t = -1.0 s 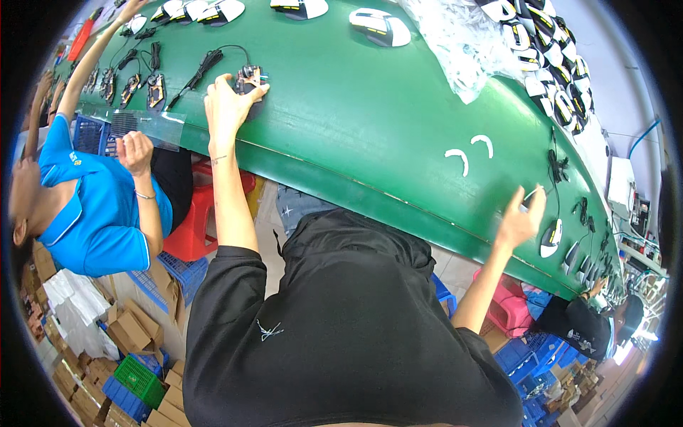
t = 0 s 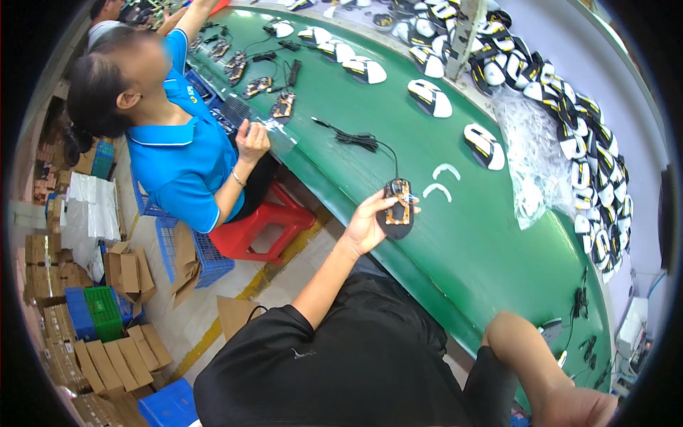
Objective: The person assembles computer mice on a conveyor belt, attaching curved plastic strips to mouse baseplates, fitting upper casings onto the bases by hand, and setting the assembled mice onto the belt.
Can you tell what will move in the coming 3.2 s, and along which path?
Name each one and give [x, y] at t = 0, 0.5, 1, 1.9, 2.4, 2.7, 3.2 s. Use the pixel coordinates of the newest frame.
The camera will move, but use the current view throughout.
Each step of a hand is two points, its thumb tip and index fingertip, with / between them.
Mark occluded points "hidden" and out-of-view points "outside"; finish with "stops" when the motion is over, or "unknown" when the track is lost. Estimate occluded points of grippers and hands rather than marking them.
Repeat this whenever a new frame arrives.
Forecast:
black mouse baseplate with circuit board and cable: [397, 208] [399, 207] [402, 215] [402, 233] [391, 213] [382, 215] [390, 208]
curved white plastic strip: [439, 187] [439, 187] [439, 187] [439, 187] [439, 187] [439, 187] [420, 231]
left hand: [393, 198]/[406, 186] [394, 197]/[407, 185] [404, 215]/[410, 191] [400, 209]/[417, 197] [411, 218]/[396, 183] [397, 211]/[387, 180] [405, 202]/[398, 181]

